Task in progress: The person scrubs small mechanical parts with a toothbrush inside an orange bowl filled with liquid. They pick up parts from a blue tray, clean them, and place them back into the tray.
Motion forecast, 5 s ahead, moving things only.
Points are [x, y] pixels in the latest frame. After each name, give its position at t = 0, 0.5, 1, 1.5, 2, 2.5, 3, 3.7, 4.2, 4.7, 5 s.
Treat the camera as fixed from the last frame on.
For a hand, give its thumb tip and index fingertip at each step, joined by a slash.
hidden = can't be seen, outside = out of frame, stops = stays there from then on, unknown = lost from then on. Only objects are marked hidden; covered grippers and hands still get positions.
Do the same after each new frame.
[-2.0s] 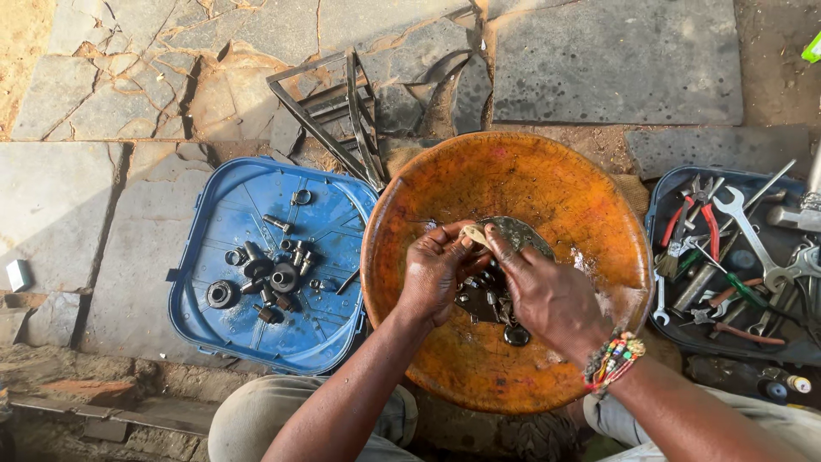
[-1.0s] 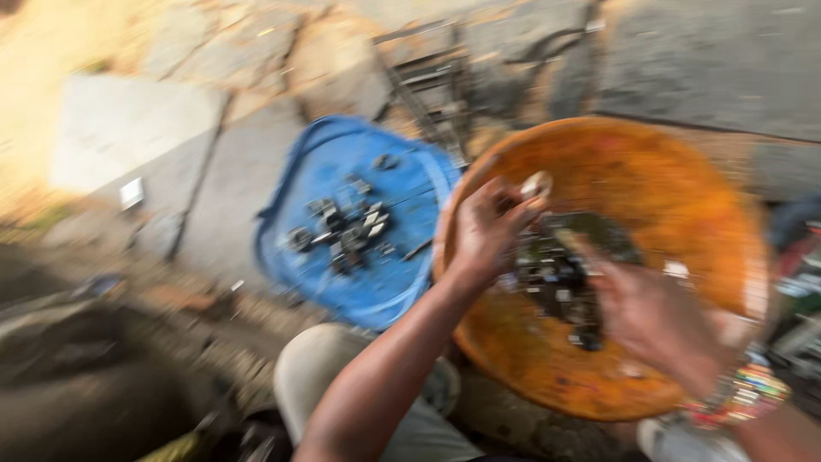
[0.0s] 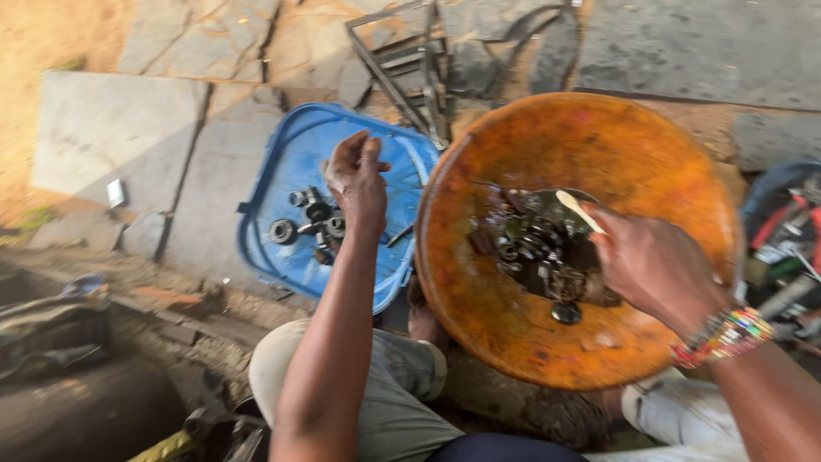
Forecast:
cream toothbrush: [590, 221] [611, 230] [595, 223] [567, 234] [550, 262] [527, 246] [546, 240] [557, 222] [541, 238] [534, 252] [559, 236]
small steel sleeve nut: hidden hidden [524, 206] [540, 222] [523, 225] [508, 228] hidden hidden hidden hidden [541, 221]
left hand: [374, 148]/[369, 143] [497, 251]/[502, 239] [518, 215]/[532, 190] [540, 235]/[550, 218] [541, 212]/[548, 199] [460, 175]/[546, 183] [460, 177]/[550, 191] [457, 179]/[547, 190] [453, 177]/[546, 187] [464, 183]/[545, 188] [541, 221]/[547, 204]
right hand: [595, 237]/[583, 204] [618, 249]/[611, 221] [623, 247]/[591, 215] [616, 264]/[567, 230] [563, 270]/[547, 261] [548, 278]/[521, 243] [576, 268]/[537, 231] [579, 249]/[557, 219] [576, 271]/[546, 234] [560, 276]/[532, 241] [565, 264]/[557, 238]

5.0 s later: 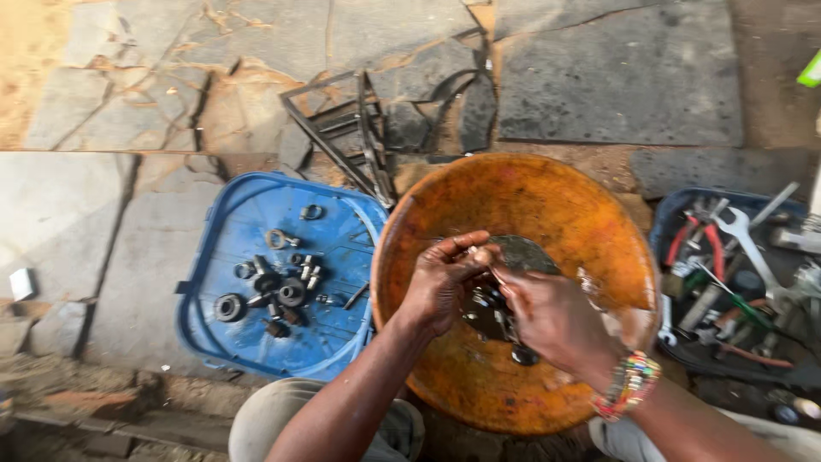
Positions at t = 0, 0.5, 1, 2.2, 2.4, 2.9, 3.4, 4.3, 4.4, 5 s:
cream toothbrush: [498, 267] [489, 283] [506, 284] [504, 278] [509, 272] [550, 301] [517, 268] [534, 277] [562, 259] [527, 257]
small steel sleeve nut: [480, 255] hidden hidden hidden hidden [473, 243] [481, 257] [496, 267] [495, 266] [489, 262]
left hand: [480, 255]/[483, 238] [438, 218]/[479, 222] [489, 262]/[494, 253] [485, 253]/[480, 275] [491, 261]/[490, 267] [473, 252]/[475, 234] [474, 250]/[483, 256] [497, 276]/[489, 241] [489, 271]/[476, 233] [492, 274]/[477, 228]
right hand: [508, 294]/[497, 269] [511, 296]/[504, 284] [524, 297]/[508, 281] [536, 294]/[499, 272] [536, 297]/[511, 272] [538, 281]/[513, 290] [531, 281]/[512, 265] [552, 291]/[542, 286] [574, 269]/[560, 258] [536, 265]/[525, 253]

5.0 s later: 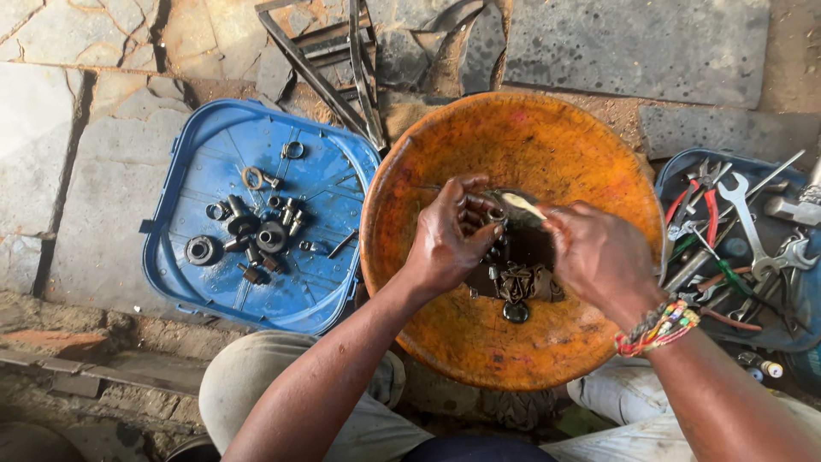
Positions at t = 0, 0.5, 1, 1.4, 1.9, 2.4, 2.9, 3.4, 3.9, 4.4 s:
cream toothbrush: [536, 213] [544, 212] [537, 208] [543, 217] [520, 223] [538, 208] [551, 210] [554, 220] [544, 206] [497, 200]
small steel sleeve nut: [495, 216] [465, 207] [401, 212] [366, 215] [333, 218] stops
thin steel bolt: hidden hidden hidden hidden hidden hidden hidden hidden [441, 220] [463, 220]
left hand: [499, 229]/[487, 177] [460, 217]/[457, 185] [325, 192]/[312, 176] [325, 215]/[329, 202] [449, 216]/[446, 214] [448, 216]/[464, 196] [452, 246]/[451, 250] [456, 258]/[460, 252] [451, 230]/[463, 230] [457, 275]/[461, 275]
right hand: [545, 223]/[534, 209] [557, 227]/[546, 208] [550, 221]/[545, 207] [551, 227]/[548, 216] [497, 262]/[514, 207] [519, 260]/[539, 219] [553, 228]/[556, 224] [555, 229]/[557, 227] [538, 219]/[539, 223] [493, 224]/[498, 211]

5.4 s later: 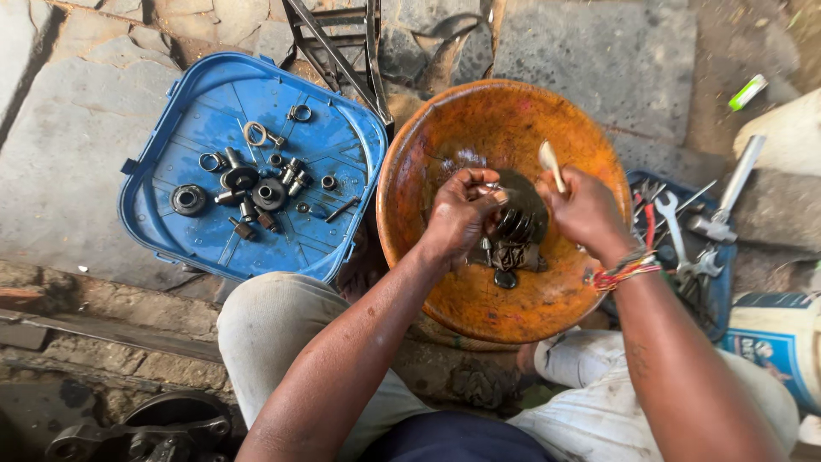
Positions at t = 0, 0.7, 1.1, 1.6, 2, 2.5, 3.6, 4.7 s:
cream toothbrush: [558, 177] [499, 164] [494, 148] [526, 186] [557, 173] [540, 195] [536, 180] [541, 182]
thin steel bolt: [491, 187] hidden hidden hidden hidden [490, 204] stops
left hand: [501, 193]/[495, 181] [460, 193]/[465, 193] [465, 187]/[465, 196] [506, 202]/[521, 204] [507, 221]/[511, 204] [492, 216]/[491, 190] stops
right hand: [543, 191]/[548, 184] [487, 178]/[497, 170] [482, 182]/[481, 165] [511, 210]/[514, 166] [538, 213]/[546, 179] [545, 187]/[542, 193] [546, 184]/[545, 179] [553, 185]/[548, 181]

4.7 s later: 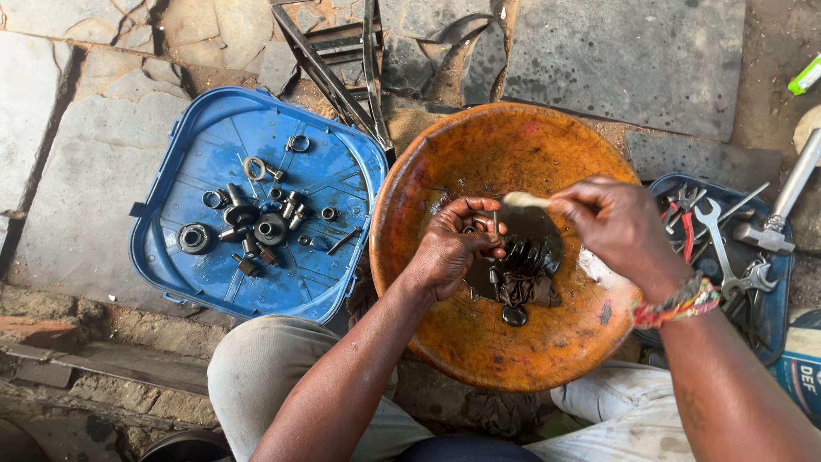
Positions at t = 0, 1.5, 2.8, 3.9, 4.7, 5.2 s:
cream toothbrush: [546, 203] [541, 207] [523, 220] [548, 206] [530, 221] [526, 225]
right hand: [559, 207]/[555, 202] [551, 212]/[546, 209] [533, 221]/[530, 213] [554, 207]/[550, 200] [536, 222]/[534, 214] [535, 225]/[531, 220]

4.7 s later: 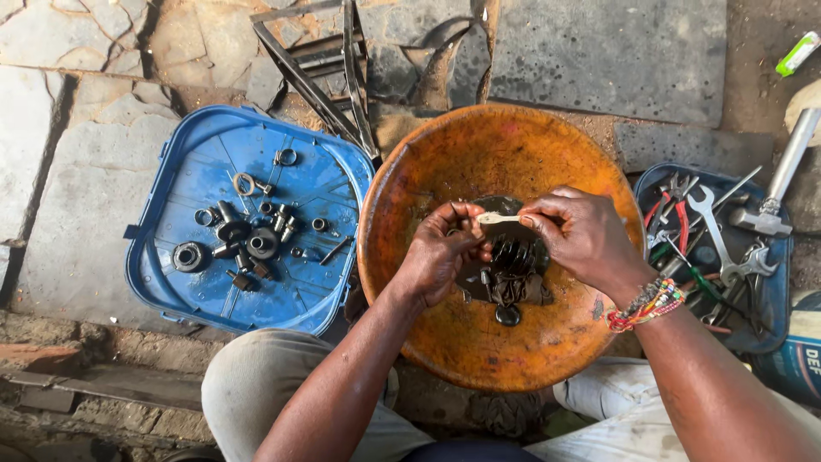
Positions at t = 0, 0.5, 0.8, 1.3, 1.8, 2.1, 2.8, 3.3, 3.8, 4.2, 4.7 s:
cream toothbrush: [520, 219] [517, 223] [516, 224] [532, 210] [537, 215] [542, 221] [505, 222] [530, 213] [514, 225] [529, 215] [547, 222]
thin steel bolt: [476, 230] [478, 229] [479, 229] [481, 229] [483, 233] [463, 219] [478, 230] [473, 222] [475, 224] [477, 226] [472, 220]
left hand: [479, 230]/[480, 215] [476, 228]/[482, 214] [473, 226]/[481, 211] [477, 232]/[483, 214] [483, 239]/[487, 219] [470, 231]/[471, 208] [472, 230]/[481, 207] [470, 226]/[478, 208] [472, 226]/[482, 212] [468, 225]/[482, 211] [460, 221]/[474, 207]
right hand: [525, 220]/[524, 212] [526, 223]/[522, 218] [523, 225]/[521, 217] [540, 213]/[533, 207] [541, 215]/[542, 213] [553, 214]/[547, 220] [516, 226]/[512, 220] [537, 218]/[535, 212] [520, 228]/[518, 220] [531, 218]/[533, 214] [561, 220]/[561, 226]

